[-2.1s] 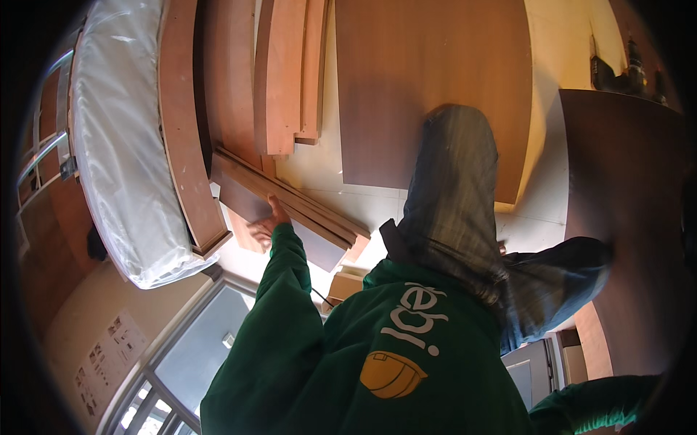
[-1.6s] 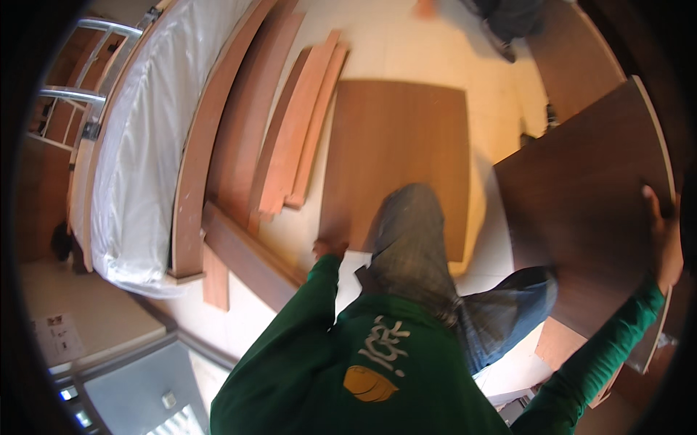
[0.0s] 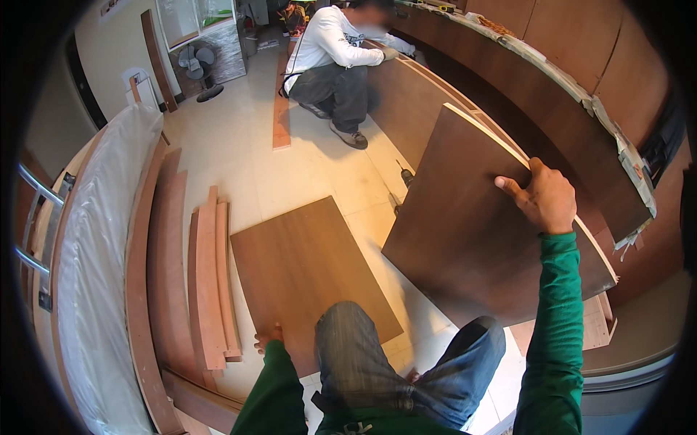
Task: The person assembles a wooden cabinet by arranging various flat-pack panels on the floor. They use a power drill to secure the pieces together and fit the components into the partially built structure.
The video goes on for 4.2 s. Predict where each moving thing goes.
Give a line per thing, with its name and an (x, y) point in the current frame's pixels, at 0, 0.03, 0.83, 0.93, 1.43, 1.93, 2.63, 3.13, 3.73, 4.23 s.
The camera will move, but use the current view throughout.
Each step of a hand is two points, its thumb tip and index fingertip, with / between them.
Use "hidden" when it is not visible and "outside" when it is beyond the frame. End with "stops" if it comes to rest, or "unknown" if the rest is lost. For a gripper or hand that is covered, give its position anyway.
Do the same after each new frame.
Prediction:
brown wooden cabinet panel: (308, 277) (307, 278) (324, 277) (322, 278) (330, 275) (334, 274) (327, 279) (315, 273) (300, 271) (289, 257)
wooden panel with dark and pale faces: (481, 226) (481, 227) (486, 235) (484, 234) (492, 232) (494, 236) (494, 237) (492, 238) (495, 237) (487, 234)
left hand: (276, 328)/(257, 342) (276, 329)/(256, 343) (291, 327)/(272, 344) (290, 328)/(273, 344) (296, 328)/(281, 347) (297, 326)/(290, 343) (285, 323)/(282, 323) (260, 279)/(256, 285) (252, 267)/(229, 259) (239, 262)/(219, 248)

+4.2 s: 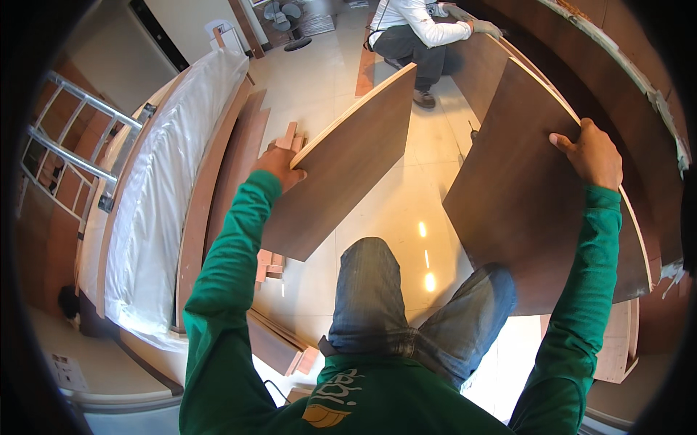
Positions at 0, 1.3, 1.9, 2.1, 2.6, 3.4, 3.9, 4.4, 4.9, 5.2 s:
wooden panel with dark and pale faces: (536, 198) (545, 200) (545, 203) (540, 206) (533, 204) (532, 170) (508, 138) (472, 116) (468, 127) (460, 134)
left hand: (303, 175)/(289, 161) (319, 154)/(295, 135) (322, 154)/(299, 142) (320, 151)/(297, 140) (320, 151)/(296, 143) (319, 152)/(295, 141) (322, 148)/(300, 140) (322, 148)/(300, 142) (319, 147)/(312, 141) (329, 154)/(314, 144)
right hand: (557, 139)/(586, 139) (584, 177)/(607, 160) (635, 316)/(639, 274) (564, 323)/(567, 310) (547, 303)/(556, 294) (552, 261)/(562, 251) (542, 141)/(561, 172) (495, 91)/(504, 102) (490, 96)/(495, 93) (481, 94)/(483, 91)

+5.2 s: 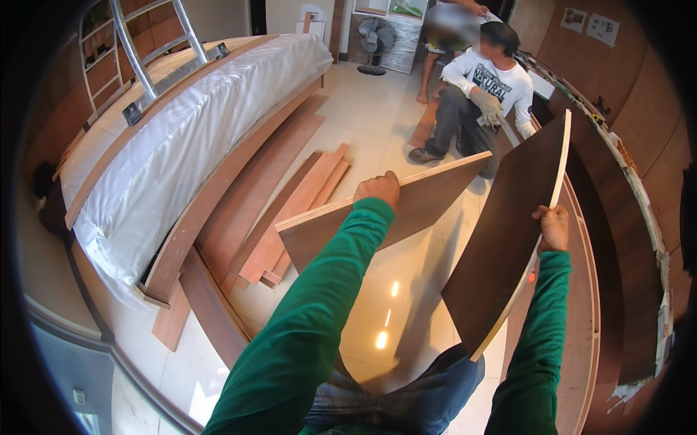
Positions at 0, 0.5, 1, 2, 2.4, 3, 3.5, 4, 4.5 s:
brown wooden cabinet panel: (401, 215) (395, 217) (394, 214) (399, 210) (398, 211) (396, 214) (384, 214) stops
wooden panel with dark and pale faces: (509, 237) (481, 265) (462, 288) (456, 283) (457, 295) (450, 269) (444, 268) (409, 287) (400, 301)
left hand: (392, 202)/(382, 185) (390, 203)/(382, 185) (391, 202)/(382, 185) (384, 200)/(376, 183) (391, 200)/(380, 182) (383, 204)/(367, 181) (355, 196)/(348, 174) (349, 186)/(342, 171) (353, 192)/(341, 170)
right hand: (539, 213)/(542, 212) (523, 233)/(525, 226) (512, 248)/(514, 239) (505, 254)/(502, 238) (498, 295)/(487, 263) (461, 277)/(466, 244) (460, 270)/(465, 243) (419, 283)/(436, 253) (401, 306)/(420, 281)

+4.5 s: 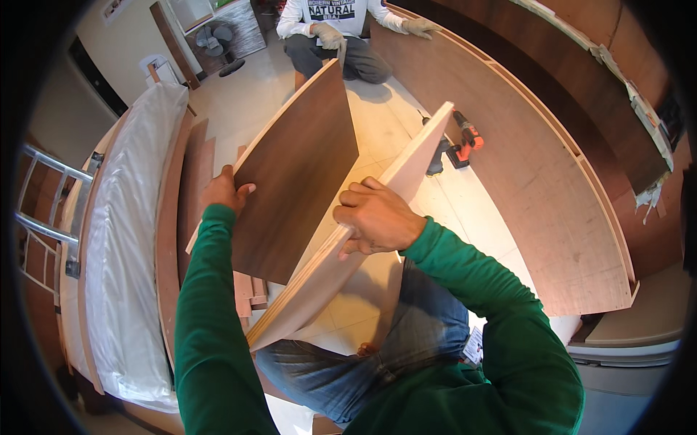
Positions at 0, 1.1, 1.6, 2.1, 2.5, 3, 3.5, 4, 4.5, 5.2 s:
brown wooden cabinet panel: (289, 181) (276, 193) (304, 182) (337, 165) (334, 169) (331, 164) (334, 167) (334, 166) (336, 164) (329, 166)
wooden panel with dark and pale faces: (343, 252) (376, 265) (405, 225) (397, 225) (402, 230) (399, 232) (459, 228) (536, 232) (548, 233) (546, 233)
left hand: (252, 187)/(230, 176) (265, 187)/(233, 171) (300, 169)/(282, 154) (294, 141)/(291, 134) (276, 175)/(254, 147) (250, 179)/(254, 148) (247, 172)/(257, 140) (252, 176)/(258, 144) (258, 183)/(253, 155) (268, 176)/(255, 153)
right hand: (349, 256)/(348, 223) (391, 260)/(398, 230) (405, 214)/(405, 184) (402, 232)/(412, 196) (389, 249)/(389, 204) (399, 245)/(422, 207) (467, 226)/(505, 216) (558, 226)/(580, 242) (584, 226)/(601, 244) (594, 223)/(613, 218)

